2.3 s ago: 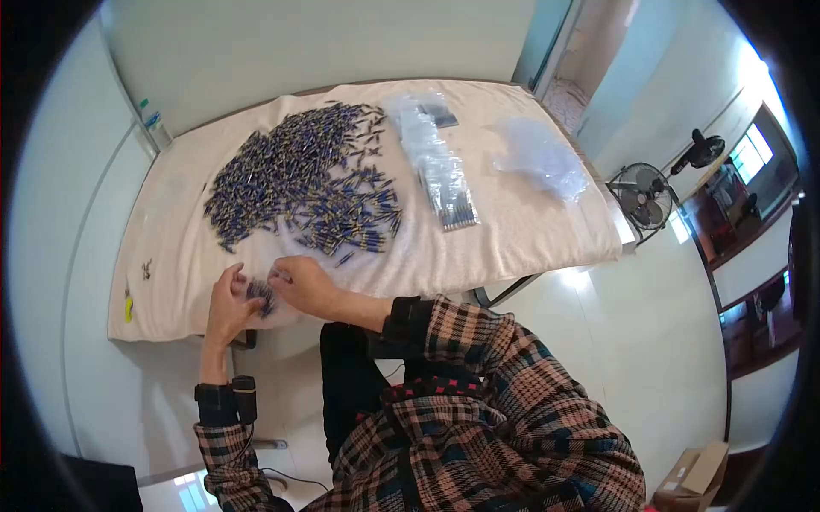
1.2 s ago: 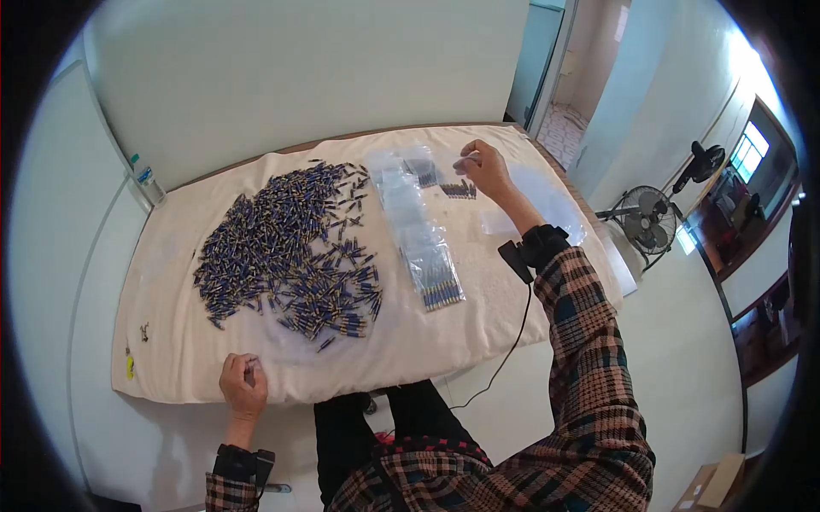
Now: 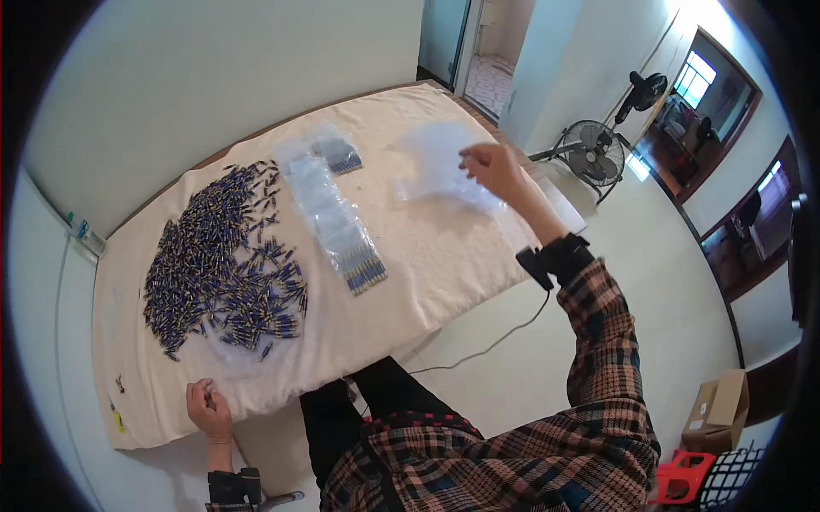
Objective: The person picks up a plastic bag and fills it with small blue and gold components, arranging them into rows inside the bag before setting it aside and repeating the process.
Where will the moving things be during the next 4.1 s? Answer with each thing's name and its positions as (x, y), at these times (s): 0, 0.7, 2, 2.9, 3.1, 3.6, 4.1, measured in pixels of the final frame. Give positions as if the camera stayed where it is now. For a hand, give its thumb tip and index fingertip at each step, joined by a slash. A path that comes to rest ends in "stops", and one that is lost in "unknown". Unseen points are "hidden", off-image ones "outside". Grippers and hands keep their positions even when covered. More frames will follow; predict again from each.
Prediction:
clear plastic bag: hidden (425, 193) (244, 452) (227, 466) (227, 459) (227, 464) (239, 445)
left hand: (212, 394)/(209, 383) (213, 396)/(207, 384) (249, 434)/(250, 425) (225, 439)/(218, 436) (236, 439)/(227, 443) (228, 445)/(223, 453) (243, 439)/(239, 450)
right hand: (467, 163)/(458, 154) (429, 203)/(427, 202) (238, 415)/(242, 421) (255, 457)/(230, 442) (246, 444)/(224, 425) (248, 441)/(237, 435) (276, 450)/(267, 441)

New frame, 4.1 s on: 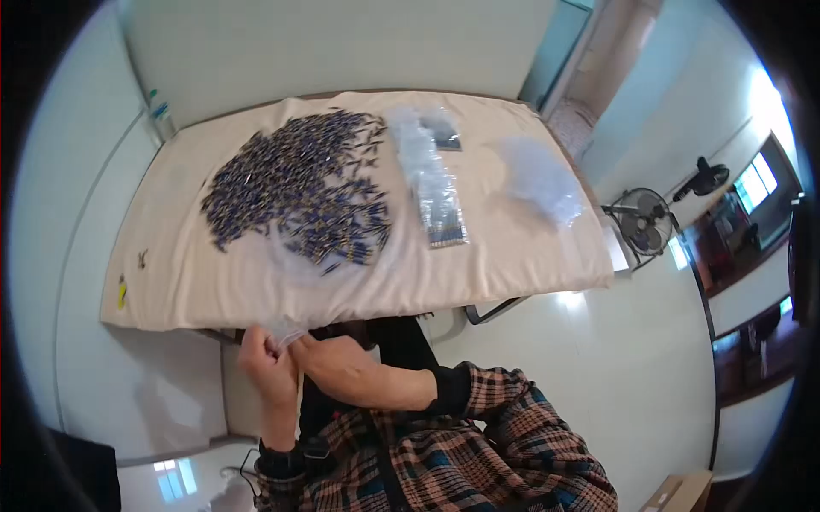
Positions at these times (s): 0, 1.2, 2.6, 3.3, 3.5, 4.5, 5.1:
clear plastic bag: (286, 337) (263, 317) (246, 278) stops
small bunch of blue and gold components: hidden hidden hidden hidden (325, 211) (345, 224) (342, 226)
left hand: (280, 339)/(272, 348) (236, 312)/(241, 318) (312, 268)/(303, 255) (321, 220)/(302, 193) (336, 235)/(321, 206) (330, 227)/(329, 228) (338, 224)/(334, 226)
right hand: (309, 363)/(303, 350) (295, 323)/(288, 317) (350, 253)/(346, 230) (333, 183)/(331, 175) (331, 215)/(324, 205) (353, 231)/(352, 213) (342, 234)/(341, 231)

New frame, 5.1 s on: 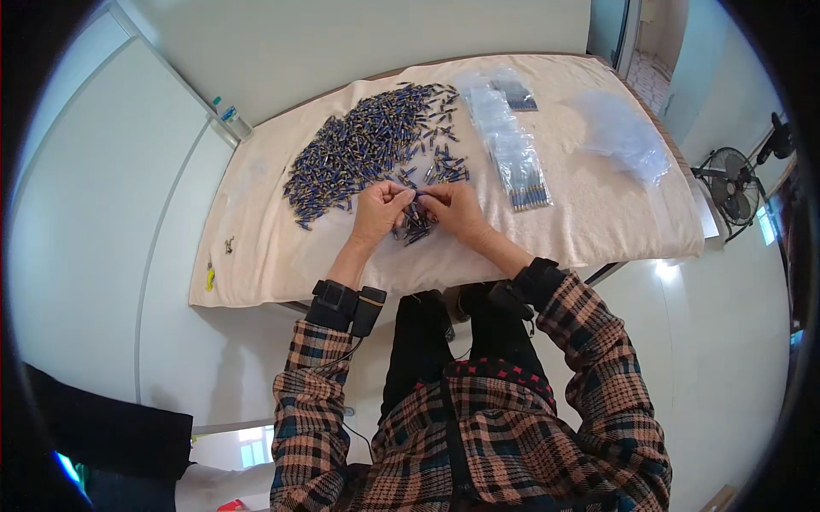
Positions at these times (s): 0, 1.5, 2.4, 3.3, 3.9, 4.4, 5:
clear plastic bag: (323, 252) (323, 252) (323, 252) (337, 244) (340, 253) stops
small bunch of blue and gold components: (418, 193) (429, 201) (394, 246) (379, 253) (354, 237) (352, 246) (345, 248)
left hand: (413, 192)/(410, 194) (425, 201)/(425, 201) (384, 251)/(389, 256) (323, 232)/(327, 227) (339, 246)/(340, 243) (338, 248)/(339, 243) (345, 279)/(342, 273)
right hand: (419, 202)/(418, 199) (436, 206)/(434, 216) (398, 236)/(395, 235) (378, 244)/(379, 246) (351, 229)/(353, 230) (351, 240)/(351, 235) (358, 246)/(353, 237)

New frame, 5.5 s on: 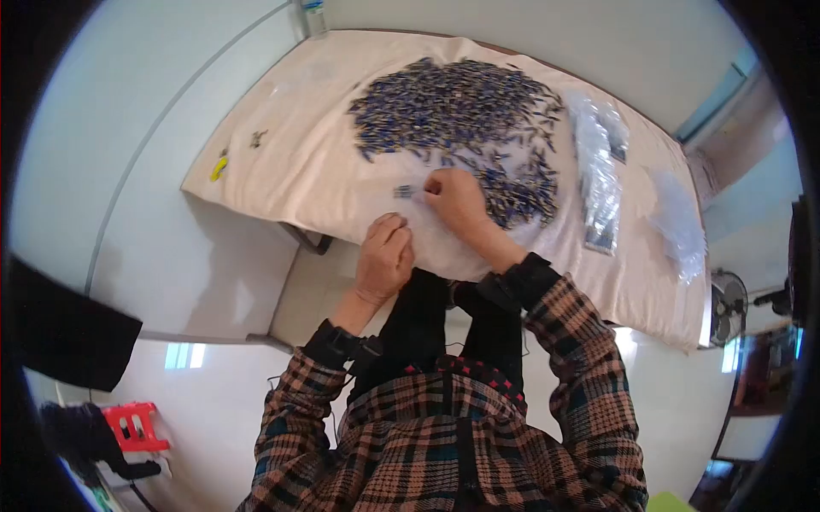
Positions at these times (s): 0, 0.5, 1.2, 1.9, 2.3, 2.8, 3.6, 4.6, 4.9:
clear plastic bag: (404, 198) (427, 210) stops
small bunch of blue and gold components: hidden hidden (497, 195) (524, 192) (521, 196) (537, 193) (547, 197) (501, 215) (487, 214)
left hand: (409, 240)/(410, 233) (413, 237)/(415, 229) (506, 220)/(490, 192) (514, 196)/(514, 185) (502, 195)/(504, 186) (528, 190)/(523, 187) (547, 197)/(541, 206) (495, 209)/(496, 216) (440, 206)/(440, 204)
right hand: (427, 195)/(430, 189) (513, 182)/(517, 171) (500, 199)/(501, 187) (543, 205)/(545, 184) (546, 205)/(547, 187) (548, 203)/(547, 189) (551, 205)/(547, 193) (515, 213)/(509, 204) (503, 208)/(498, 204)

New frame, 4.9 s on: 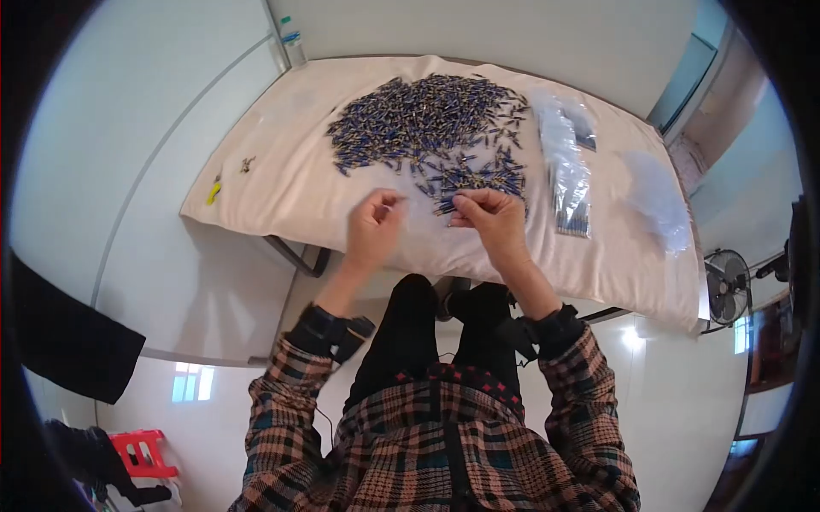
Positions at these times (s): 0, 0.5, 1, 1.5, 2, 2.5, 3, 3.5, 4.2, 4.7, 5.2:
clear plastic bag: (401, 219) (389, 216) (395, 212) (398, 211) (395, 208) (394, 209) (394, 206) (393, 205) (387, 204) stops
small bunch of blue and gold components: (447, 205) (429, 205) (410, 196) (409, 200) (402, 204) (398, 206) (398, 204) (395, 204) (390, 203) stops
left hand: (404, 203)/(404, 202) (384, 199)/(397, 197) (389, 196)/(391, 192) (387, 198)/(392, 195) (379, 201)/(387, 189) (379, 205)/(384, 190) (381, 203)/(381, 191) (379, 199)/(375, 192) (367, 229)/(369, 223) (366, 230)/(368, 224) (378, 222)/(389, 203)
right hand: (461, 197)/(457, 194) (437, 196)/(437, 196) (418, 188)/(417, 188) (413, 193)/(412, 193) (408, 198)/(407, 196) (406, 195)/(407, 196) (406, 197)/(407, 197) (401, 197)/(403, 197) (402, 204)/(401, 193) (399, 197)/(400, 191) (398, 192)/(397, 186)

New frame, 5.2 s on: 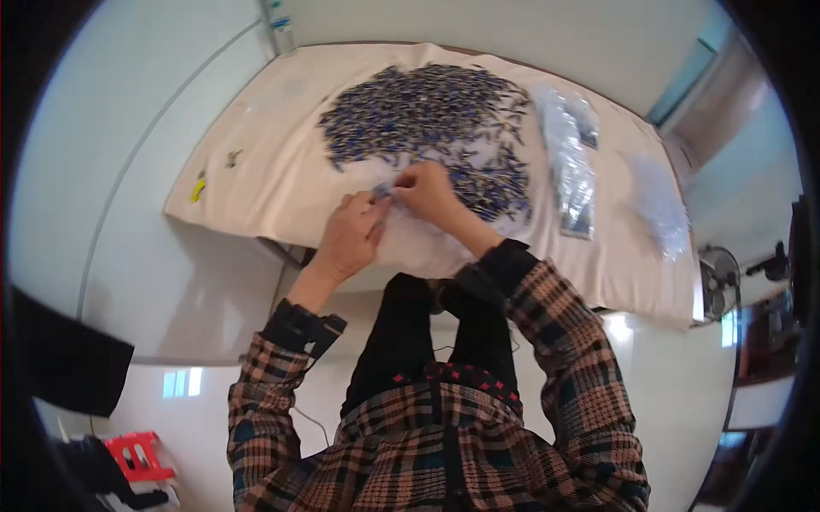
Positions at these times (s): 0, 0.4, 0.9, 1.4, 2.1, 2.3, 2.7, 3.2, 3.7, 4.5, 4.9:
small bunch of blue and gold components: hidden hidden (480, 193) (494, 178) (495, 183) (498, 187) (494, 193) (492, 194) (486, 198) (476, 206) (473, 214)
left hand: (378, 224)/(389, 204) (380, 220)/(390, 198) (472, 204)/(470, 192) (495, 177)/(491, 174) (492, 176)/(489, 177) (498, 182)/(496, 181) (494, 193)/(497, 182) (484, 191)/(485, 186) (477, 199)/(476, 197) (475, 201)/(476, 195) (470, 199)/(472, 202)
right hand: (397, 191)/(396, 183) (496, 178)/(497, 166) (488, 208)/(490, 187) (493, 186)/(491, 174) (499, 188)/(494, 174) (500, 191)/(492, 186) (502, 198)/(494, 199) (499, 197)/(495, 191) (499, 195)/(492, 190) (480, 209)/(475, 208) (478, 213)/(473, 218)

